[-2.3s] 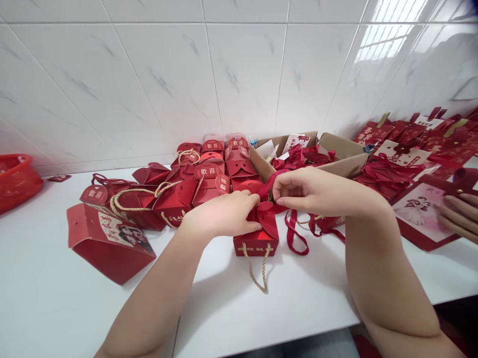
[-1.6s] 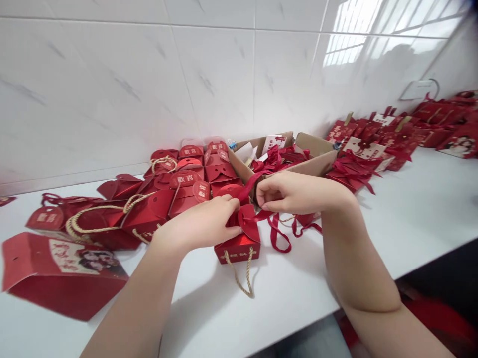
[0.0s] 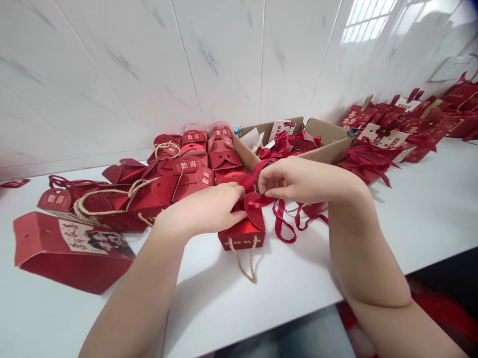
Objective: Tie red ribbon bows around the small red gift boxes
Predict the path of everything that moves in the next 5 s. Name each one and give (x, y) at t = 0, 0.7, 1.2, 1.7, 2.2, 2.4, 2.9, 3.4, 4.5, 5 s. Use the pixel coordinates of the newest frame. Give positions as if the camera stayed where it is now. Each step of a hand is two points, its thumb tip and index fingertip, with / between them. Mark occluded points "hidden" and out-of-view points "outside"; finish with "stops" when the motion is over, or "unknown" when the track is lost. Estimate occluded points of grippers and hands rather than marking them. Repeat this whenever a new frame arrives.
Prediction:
small red gift box with gold rope handle: (243, 226) (242, 227) (245, 222) (246, 225) (262, 223) (261, 225) (259, 226) hidden (251, 234) (251, 234)
red satin ribbon: (261, 200) (256, 203) (250, 188) (283, 148) (270, 203) (259, 212) (256, 213) (249, 213) (244, 205) (253, 209)
left hand: (248, 211)/(237, 214) (242, 204)/(245, 207) (235, 167)/(236, 173) (238, 215)/(219, 212) (239, 210)/(230, 205) (235, 213)/(225, 205) (237, 213)/(223, 204) unknown
right hand: (277, 195)/(269, 198) (268, 203)/(259, 204) (242, 181)/(240, 183) (305, 104)/(293, 122) (263, 184)/(265, 176) (249, 205)/(250, 198) (243, 207)/(247, 196) (242, 207)/(246, 198) (317, 225)/(320, 225) (359, 198)/(339, 184)

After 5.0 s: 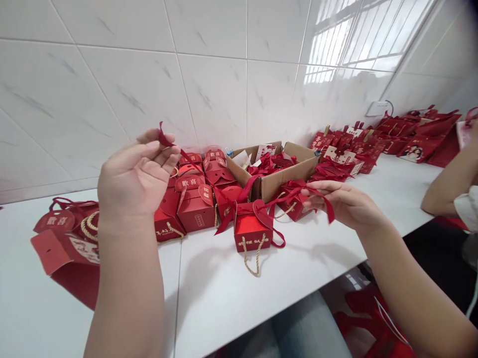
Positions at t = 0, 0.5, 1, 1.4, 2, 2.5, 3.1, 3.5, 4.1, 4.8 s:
red satin ribbon: (254, 206) (254, 199) (252, 195) (250, 193) (251, 193) (250, 193) (252, 160) (257, 166) (251, 177) (257, 173)
left hand: (159, 146)/(158, 133) (197, 124)/(189, 110) (226, 116)/(217, 111) (227, 118)/(222, 114) (235, 122)/(229, 114) (236, 120)/(231, 115) (257, 123)/(248, 114) (252, 121)/(247, 109) (251, 160)/(253, 143) (214, 158)/(221, 141)
right hand: (320, 196)/(308, 189) (298, 161)/(292, 166) (264, 135)/(258, 137) (258, 123)/(252, 131) (263, 119)/(257, 129) (260, 114)/(255, 125) (248, 114)/(247, 132) (256, 124)/(258, 133) (265, 169)/(259, 169) (289, 159)/(279, 161)

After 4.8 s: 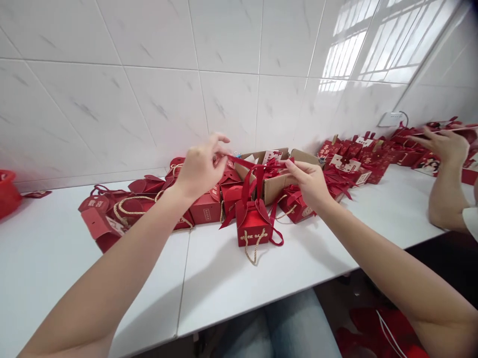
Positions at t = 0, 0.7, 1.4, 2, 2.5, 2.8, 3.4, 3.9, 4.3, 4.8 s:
small red gift box with gold rope handle: (253, 224) (257, 226) (257, 226) (256, 226) (255, 227) (258, 230) (259, 230) (258, 232) (261, 234) (263, 234)
red satin ribbon: (258, 173) (259, 214) (257, 211) (254, 209) (257, 215) (259, 218) (265, 213) (264, 217) (262, 211) (261, 215)
left hand: (223, 159)/(229, 145) (178, 223)/(177, 216) (250, 213)/(250, 205) (253, 218)/(244, 207) (254, 211)/(236, 220) (247, 218)/(232, 220) (256, 209)/(252, 206) (264, 201)/(262, 207) (256, 212)/(238, 228) (267, 210)/(255, 221)
right hand: (285, 163)/(279, 164) (324, 212)/(333, 223) (260, 220)/(249, 198) (262, 216)/(259, 199) (267, 216)/(277, 225) (273, 216)/(283, 220) (276, 216)/(266, 210) (262, 217)/(262, 218) (263, 214)/(261, 219) (261, 221)/(256, 224)

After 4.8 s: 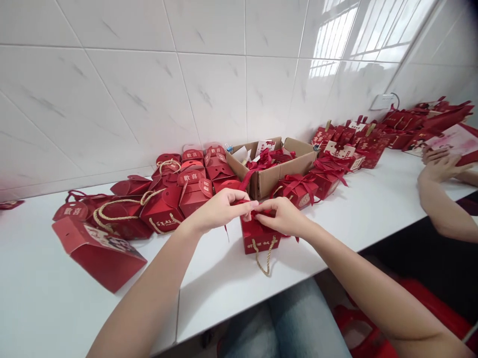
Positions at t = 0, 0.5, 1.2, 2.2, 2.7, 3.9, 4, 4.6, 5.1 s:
red satin ribbon: (256, 211) (254, 208) (253, 208) (254, 209) (256, 207) (258, 205) (259, 207) (262, 206) (265, 215)
left hand: (262, 206)/(250, 219) (256, 212)/(250, 209) (257, 215)/(250, 210) (255, 211)/(252, 209) (253, 210)/(253, 209) (256, 208)/(258, 212) (255, 208)/(258, 212) (253, 207)/(255, 210) (256, 213)/(258, 216)
right hand: (257, 217)/(252, 220) (254, 213)/(255, 217) (256, 211)/(252, 211) (257, 213)/(252, 210) (256, 210)/(255, 216) (259, 208)/(257, 209) (260, 208)/(257, 209) (270, 201)/(260, 192) (268, 216)/(257, 204)

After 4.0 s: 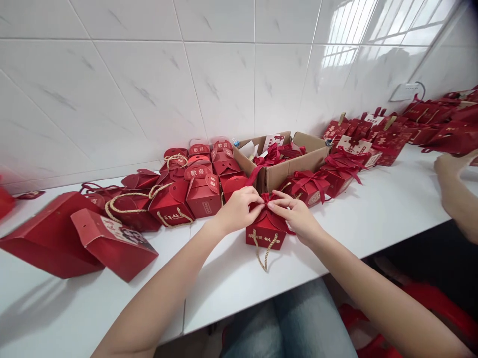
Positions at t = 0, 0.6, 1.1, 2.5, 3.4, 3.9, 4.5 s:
red satin ribbon: (267, 203) (270, 203) (273, 211) (272, 213) (272, 216) (273, 216) (273, 212)
left hand: (263, 204)/(265, 208) (260, 203)/(263, 206) (263, 210)/(266, 212) (264, 210)/(265, 210) (264, 208)/(262, 210) (260, 213)/(259, 213) (264, 215)/(264, 215)
right hand: (268, 205)/(265, 205) (278, 197)/(268, 187) (276, 213)/(265, 200) (271, 210)/(270, 206) (279, 209)/(270, 210) (288, 210)/(268, 215) (280, 211)/(278, 209)

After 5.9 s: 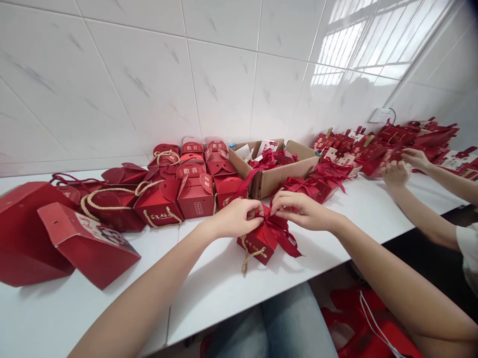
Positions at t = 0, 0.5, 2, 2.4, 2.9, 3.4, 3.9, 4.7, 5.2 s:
small red gift box with gold rope handle: (258, 239) (258, 239) (264, 244) (265, 244) (267, 242) stops
red satin ribbon: (269, 218) (269, 217) (272, 227) (271, 219) (272, 218) (272, 223) (273, 224) (273, 224) (280, 222)
left hand: (262, 220)/(260, 223) (266, 217)/(255, 220) (274, 221)/(252, 222) (269, 215)/(248, 222) (273, 212)/(253, 224) (277, 215)/(258, 226) (274, 230)/(265, 235) (271, 218)/(257, 225) (283, 220)/(263, 223)
right hand: (278, 213)/(274, 217) (277, 216)/(278, 216) (269, 223)/(290, 225) (277, 216)/(287, 222) (268, 221)/(287, 224) (273, 220)/(295, 226) (273, 222)/(292, 223) (275, 226)/(292, 226) (286, 215)/(294, 229)

